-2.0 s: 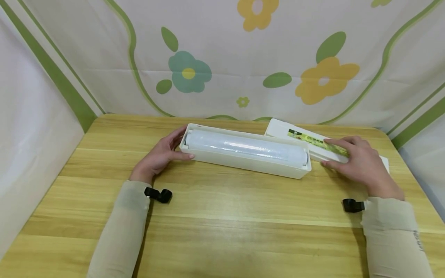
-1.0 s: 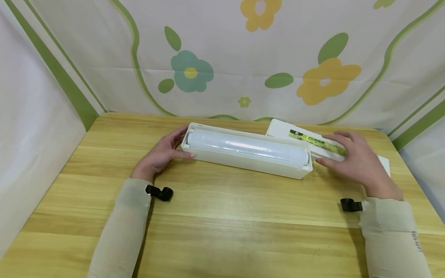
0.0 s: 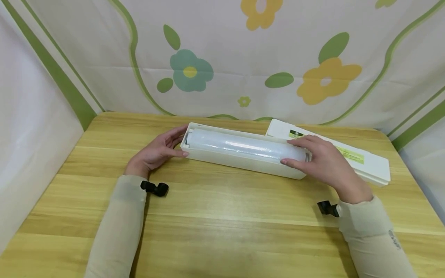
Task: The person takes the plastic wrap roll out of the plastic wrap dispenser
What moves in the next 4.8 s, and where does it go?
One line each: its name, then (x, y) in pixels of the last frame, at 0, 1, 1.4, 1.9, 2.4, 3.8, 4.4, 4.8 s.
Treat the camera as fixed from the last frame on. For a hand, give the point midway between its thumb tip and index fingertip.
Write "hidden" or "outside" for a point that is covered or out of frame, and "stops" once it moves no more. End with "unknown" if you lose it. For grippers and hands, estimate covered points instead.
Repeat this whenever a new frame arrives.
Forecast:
right hand: (287, 153) (280, 155) (281, 155) (281, 154) (281, 154) (272, 154) stops

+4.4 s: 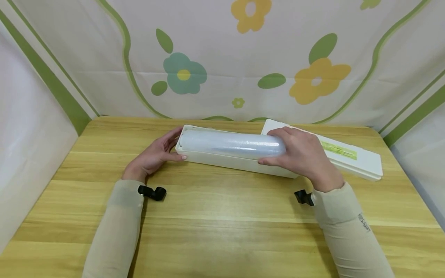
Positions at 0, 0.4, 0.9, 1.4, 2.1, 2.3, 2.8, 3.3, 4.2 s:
plastic wrap roll: (240, 144) (240, 144) (240, 144) (240, 144) (240, 144) (240, 143) (239, 142) (240, 138) (254, 160)
right hand: (266, 152) (264, 151) (262, 150) (262, 152) (260, 152) (260, 151) (263, 147) (269, 146) (283, 166)

